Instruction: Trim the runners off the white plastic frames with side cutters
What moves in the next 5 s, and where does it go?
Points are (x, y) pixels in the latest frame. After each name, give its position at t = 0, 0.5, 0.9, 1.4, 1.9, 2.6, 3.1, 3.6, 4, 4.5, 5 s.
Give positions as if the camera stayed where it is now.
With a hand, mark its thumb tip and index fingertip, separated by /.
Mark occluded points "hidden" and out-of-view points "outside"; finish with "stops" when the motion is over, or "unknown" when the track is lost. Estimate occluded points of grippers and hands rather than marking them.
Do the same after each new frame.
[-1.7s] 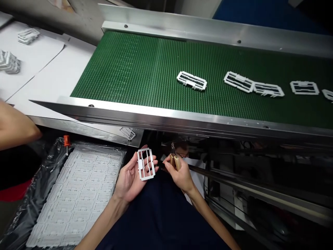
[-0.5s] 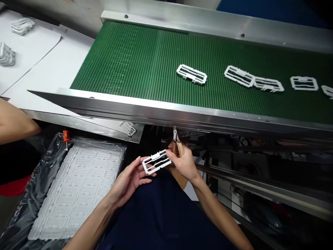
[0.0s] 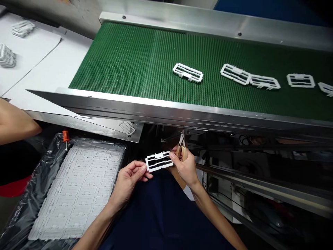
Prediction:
side cutters with tan handles: (182, 147) (164, 171) (177, 177) (176, 179) (178, 175) (184, 164) (199, 163) (216, 162) (199, 167) (197, 165) (197, 167)
white plastic frame: (160, 161) (156, 182) (158, 182) (160, 187) (161, 189) (167, 175) (180, 163) (191, 152) (175, 170) (175, 171) (174, 173)
left hand: (148, 168)/(148, 168) (152, 174)/(153, 178) (148, 174)/(149, 180) (147, 180)/(153, 183) (160, 175)/(160, 180) (167, 158)/(173, 159) unknown
right hand: (172, 153)/(173, 151) (162, 177)/(161, 175) (181, 183)/(177, 169) (184, 184)/(180, 173) (189, 176)/(188, 176) (172, 171)/(176, 170) unknown

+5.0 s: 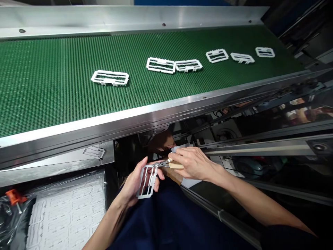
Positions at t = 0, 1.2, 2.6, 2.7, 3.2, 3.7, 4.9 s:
side cutters with tan handles: (169, 164) (170, 152) (172, 162) (171, 162) (161, 162) (176, 147) (154, 183)
white plastic frame: (147, 181) (134, 171) hidden hidden hidden (123, 174) (127, 183)
white plastic frame: (110, 78) (110, 78) (105, 72) (105, 70) (103, 69) (151, 179) (141, 192)
left hand: (149, 158)/(164, 163) (128, 152)/(143, 151) (103, 77)/(106, 78) (90, 67)/(98, 67) (102, 78)/(100, 78) (140, 175)/(140, 184) (138, 178)/(141, 181)
right hand: (173, 167)/(172, 162) (164, 159)/(167, 159) (165, 167)/(167, 167) (164, 167)/(166, 167) (155, 169)/(156, 168) (166, 177)/(162, 159) (147, 200)/(148, 179)

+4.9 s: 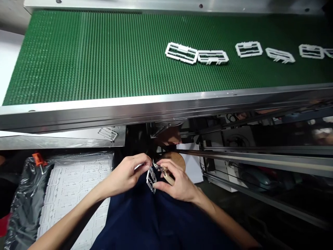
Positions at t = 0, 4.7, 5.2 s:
side cutters with tan handles: (164, 173) hidden outside

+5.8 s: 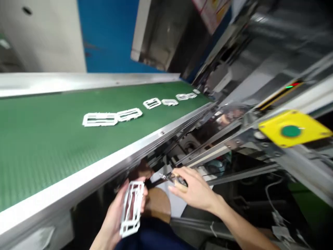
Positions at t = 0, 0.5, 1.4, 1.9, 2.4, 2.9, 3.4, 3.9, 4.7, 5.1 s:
side cutters with tan handles: (174, 181) (151, 197) (154, 182) (143, 200) (147, 215) (151, 205) (147, 206) (153, 195) outside (75, 123)
white plastic frame: (131, 212) (123, 239) (123, 231) (119, 228) (117, 230) (117, 242) (118, 246) (119, 241) (118, 246) outside
white plastic frame: (133, 206) (125, 230) (125, 221) (121, 215) (119, 217) (120, 225) (121, 228) (131, 209) (120, 241) (117, 249)
left hand: (132, 182)/(143, 179) (121, 202)/(139, 195) (119, 199)/(133, 190) (111, 201)/(123, 189) (106, 203)/(119, 190) (105, 212)/(119, 197) (103, 218)/(117, 200) (102, 214)/(119, 197) (120, 220)/(122, 216) (118, 215)/(124, 215)
right hand: (172, 188)/(172, 176) (152, 203)/(151, 190) (150, 193)/(154, 192) (137, 218)/(140, 215) (137, 226)/(142, 223) (141, 219)/(143, 214) (140, 221)/(140, 222) (143, 214)/(146, 207) outside (94, 134)/(93, 129)

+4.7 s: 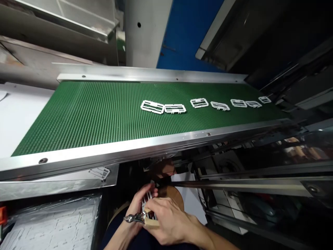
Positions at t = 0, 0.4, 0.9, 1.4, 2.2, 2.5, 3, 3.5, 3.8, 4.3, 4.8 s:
side cutters with tan handles: (142, 219) (153, 101) (146, 96) (160, 180) (180, 172) (180, 172) (181, 172) (179, 175) (170, 187) (172, 178) (173, 187)
white plastic frame: (147, 205) (145, 209) (130, 210) (121, 211) (133, 207) (135, 207) (136, 207) (137, 207) (133, 202) (137, 205) (140, 203)
white plastic frame: (149, 202) (148, 205) (132, 207) (124, 208) (135, 204) (136, 205) (138, 205) (139, 205) (134, 200) (138, 202) (141, 201)
white plastic frame: (152, 107) (152, 107) (145, 104) (148, 177) (151, 181) (152, 182) (154, 183) (153, 184) (150, 184) (163, 182) (162, 187)
left hand: (152, 187)/(154, 185) (154, 183)/(156, 186) (137, 182)/(141, 183) (128, 183)/(134, 182) (139, 182)/(140, 184) (141, 182)/(142, 183) (143, 182)/(143, 184) (143, 183)/(144, 187) (142, 179)/(141, 182) (147, 179)/(146, 172) (151, 180)/(151, 180)
right hand: (148, 223)/(149, 215) (160, 112)/(161, 108) (149, 112)/(151, 101) (152, 189)/(152, 172) (171, 180)/(173, 178) (171, 180)/(173, 178) (172, 180)/(172, 178) (170, 182)/(171, 180) (165, 191)/(165, 179) (167, 185)/(162, 189) (171, 184)/(164, 194)

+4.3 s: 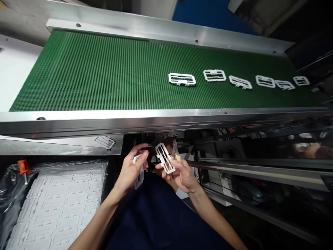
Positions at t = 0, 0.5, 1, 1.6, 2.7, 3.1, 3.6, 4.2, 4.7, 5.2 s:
side cutters with tan handles: (176, 154) (176, 163) (177, 162) (166, 170) (169, 180) (169, 182) (169, 178) (168, 163) (163, 163) (170, 166)
white plastic frame: (139, 174) (142, 172) (139, 162) (138, 173) (143, 179) (145, 179) (144, 179) (137, 180) (142, 182) (140, 183)
white plastic frame: (140, 172) (143, 171) (140, 160) (139, 172) (144, 177) (146, 178) (145, 178) (138, 179) (144, 180) (142, 182)
white plastic frame: (165, 158) (165, 162) (163, 165) (156, 175) (152, 187) (154, 189) (153, 190) (157, 175) (150, 176) (148, 180)
left hand: (150, 152)/(149, 146) (154, 154)/(154, 154) (154, 157)/(153, 159) (152, 171)/(155, 170) (152, 176)/(149, 182) (154, 175)/(152, 182) (155, 175)/(152, 182) (150, 160)/(153, 158) (144, 161)/(154, 159) (144, 163)/(155, 163)
right hand: (170, 160)/(165, 164) (174, 160)/(166, 168) (173, 166)/(165, 165) (154, 188)/(158, 173) (171, 189)/(171, 177) (174, 188)/(173, 177) (179, 179)/(182, 178) (158, 172)/(164, 170) (152, 172)/(158, 171) (172, 170)/(171, 166)

